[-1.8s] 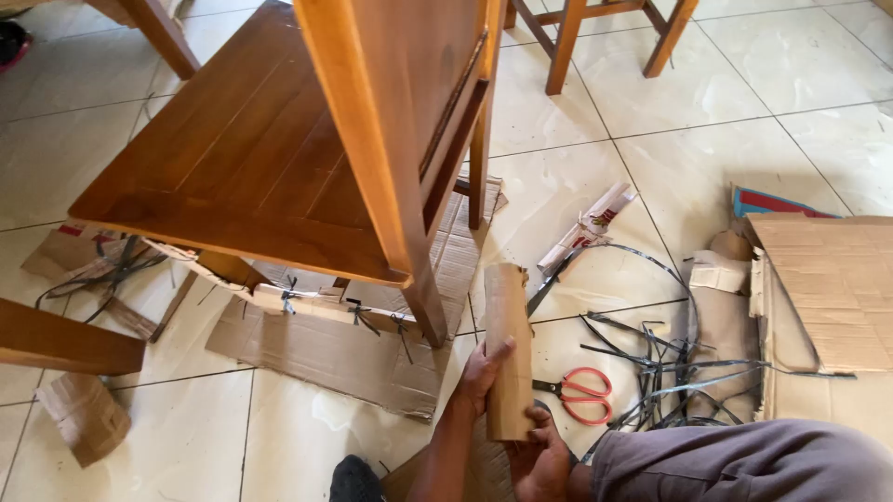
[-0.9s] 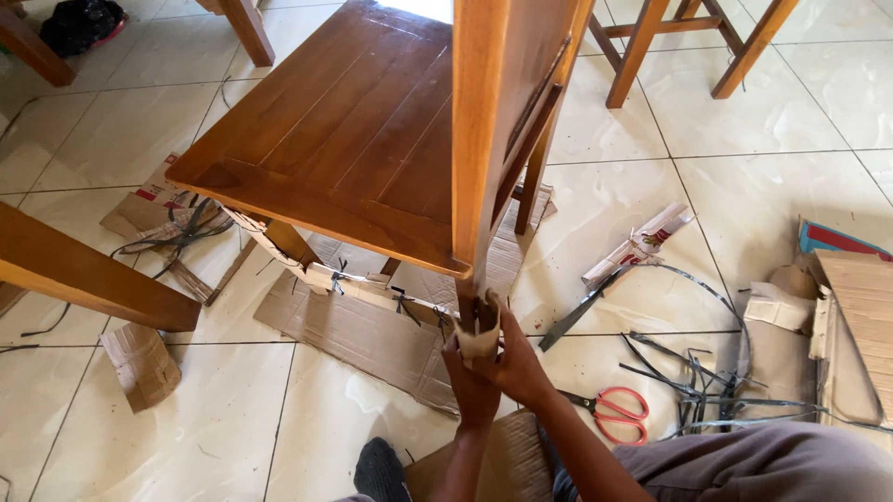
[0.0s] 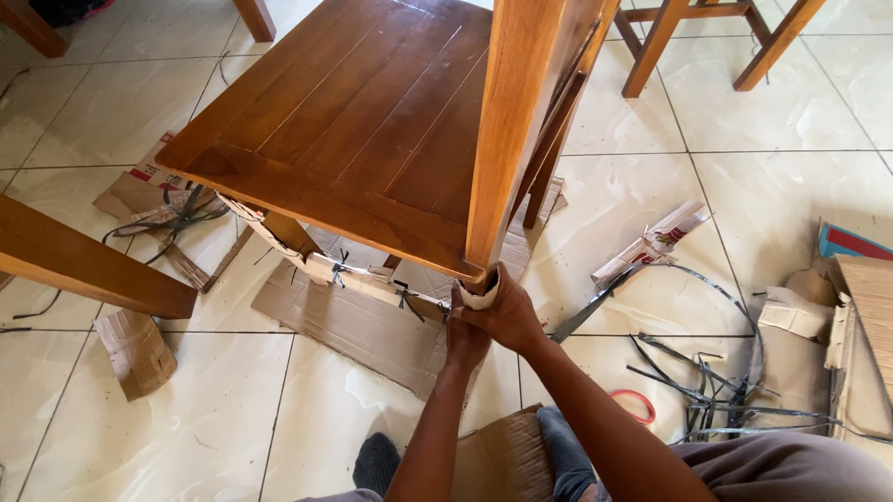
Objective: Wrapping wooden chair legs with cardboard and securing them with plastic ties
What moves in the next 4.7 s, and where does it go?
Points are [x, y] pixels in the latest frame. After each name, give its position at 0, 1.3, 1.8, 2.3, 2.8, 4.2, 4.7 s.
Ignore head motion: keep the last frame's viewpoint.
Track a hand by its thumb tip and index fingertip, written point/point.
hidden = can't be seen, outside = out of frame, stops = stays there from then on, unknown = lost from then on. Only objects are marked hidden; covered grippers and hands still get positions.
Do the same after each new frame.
curled brown cardboard sleeve: [479, 296] [481, 296] [481, 291] [472, 305] [470, 308] [477, 328] [482, 328]
left hand: [493, 303]/[469, 279] [495, 303]/[476, 279] [495, 300]/[472, 271] [486, 313]/[462, 280] [481, 325]/[448, 293] [487, 353]/[459, 324] [479, 363]/[446, 330]
right hand: [458, 319]/[477, 278] [468, 316]/[472, 274] [470, 314]/[475, 274] [447, 324]/[467, 288] [443, 320]/[468, 290] [448, 344]/[489, 317] [459, 352]/[499, 314]

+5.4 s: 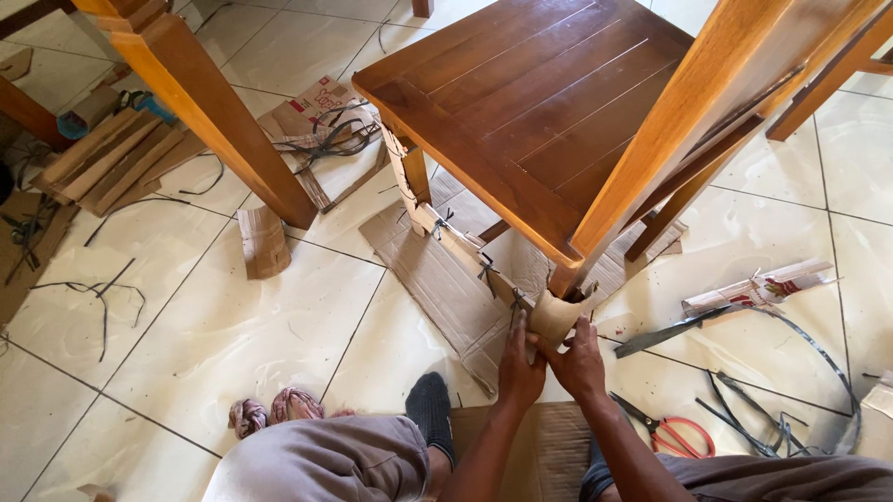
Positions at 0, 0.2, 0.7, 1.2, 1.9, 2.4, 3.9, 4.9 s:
curled brown cardboard sleeve: [555, 318] [555, 320] [554, 336] stops
black plastic tie: hidden hidden hidden hidden hidden hidden outside [711, 500]
left hand: [542, 352]/[524, 310] [542, 354]/[522, 314] [516, 360]/[498, 332] [487, 395]/[478, 378] [559, 400]/[561, 389] [643, 425]/[641, 421] outside [691, 482]/[673, 486]
right hand: [530, 338]/[570, 318] [531, 339]/[583, 312] [530, 367]/[577, 335] [531, 416]/[538, 397] [559, 407]/[567, 417] [642, 447]/[643, 440] outside outside

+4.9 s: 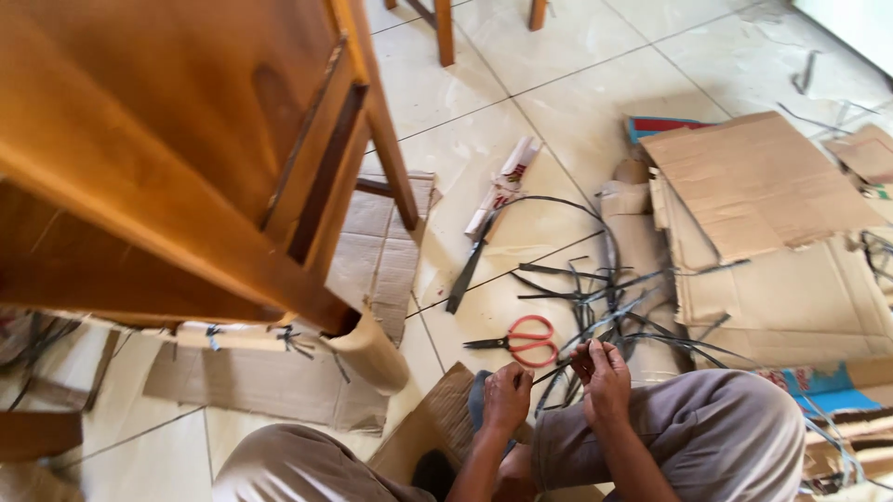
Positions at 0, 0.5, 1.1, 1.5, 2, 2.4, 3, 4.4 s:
curled brown cardboard sleeve: [370, 353] [375, 343] [369, 325] [356, 326] [364, 318] [364, 323] stops
black plastic tie: [554, 370] [454, 323] [398, 329] [382, 332] [406, 319] [398, 285] [396, 311] [397, 259]
left hand: [529, 374]/[521, 386] [402, 346]/[333, 356] [375, 339]/[333, 326] [370, 339]/[318, 317] [384, 312]/[357, 294] [378, 316]/[348, 301] [374, 325]/[317, 328] [375, 317]/[332, 302]
right hand: [598, 344]/[591, 344] [454, 344]/[458, 338] [383, 344]/[377, 318] [362, 342]/[355, 301] [379, 346]/[368, 308] [408, 314]/[386, 291] [385, 327]/[373, 304] [407, 263]/[404, 264]

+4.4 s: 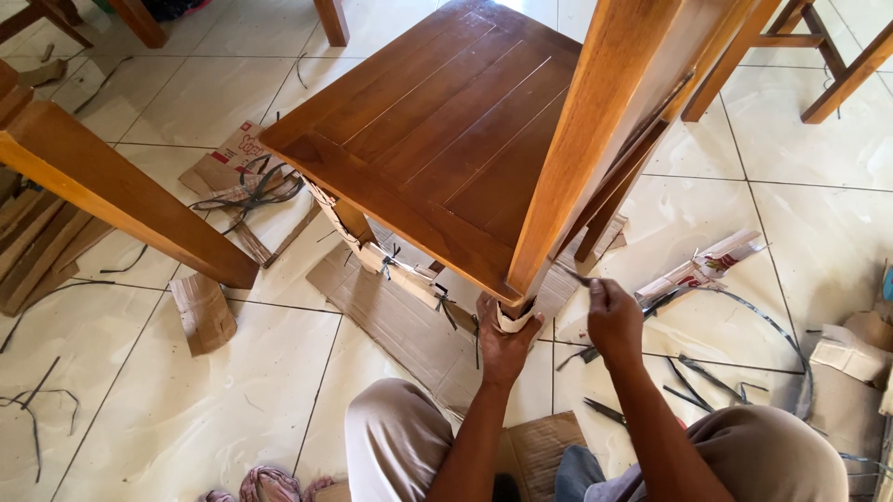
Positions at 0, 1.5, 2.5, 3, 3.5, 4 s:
black plastic tie: [575, 276] [481, 301] [487, 326] [493, 345] [493, 346] [515, 335]
left hand: [544, 320]/[513, 286] [537, 339]/[512, 284] [499, 312]/[502, 315] [500, 329]/[503, 329] [507, 325]/[508, 324] [507, 326]/[509, 329]
right hand: [594, 287]/[584, 285] [511, 336]/[519, 317] [515, 339]/[520, 314] [507, 336]/[520, 307] [512, 335]/[521, 301] [523, 334]/[541, 311]

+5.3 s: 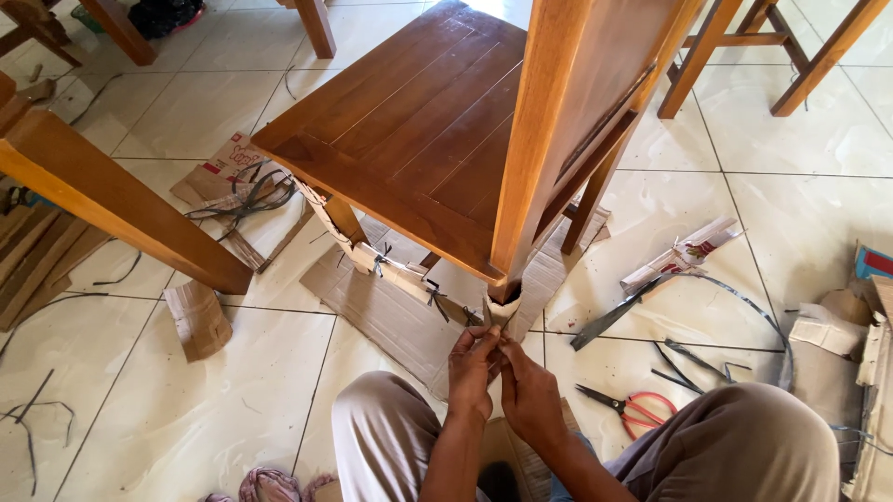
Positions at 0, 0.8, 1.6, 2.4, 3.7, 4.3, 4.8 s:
left hand: [494, 330]/[494, 332] [500, 339]/[501, 334] [495, 332]/[499, 332] [494, 328]/[499, 331] [496, 340]/[500, 339] [504, 346]/[503, 347] [499, 335]/[504, 339]
right hand: [505, 370]/[502, 337] [493, 328]/[498, 328] [509, 333]/[502, 339] [515, 354]/[514, 352] [516, 351]/[512, 337] [518, 358]/[510, 330] [508, 353]/[509, 340]

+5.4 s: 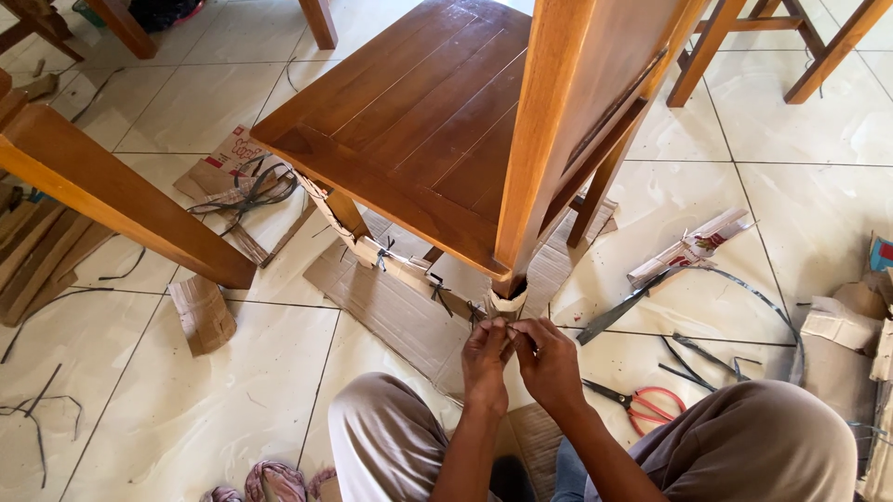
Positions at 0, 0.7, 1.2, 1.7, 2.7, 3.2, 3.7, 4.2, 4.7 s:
left hand: [500, 326]/[503, 325] [497, 332]/[503, 327] [495, 337]/[500, 334] [477, 306]/[479, 312] [493, 324]/[497, 329] [474, 297]/[475, 306] [480, 314]/[482, 322] [476, 313]/[478, 317] [494, 319]/[496, 325]
right hand: [515, 338]/[512, 328] [514, 337]/[511, 325] [517, 341]/[512, 329] [534, 321]/[523, 317] [528, 306]/[523, 315] [531, 322]/[523, 331] [530, 308]/[517, 310] [538, 321]/[528, 314] [522, 330]/[517, 317]

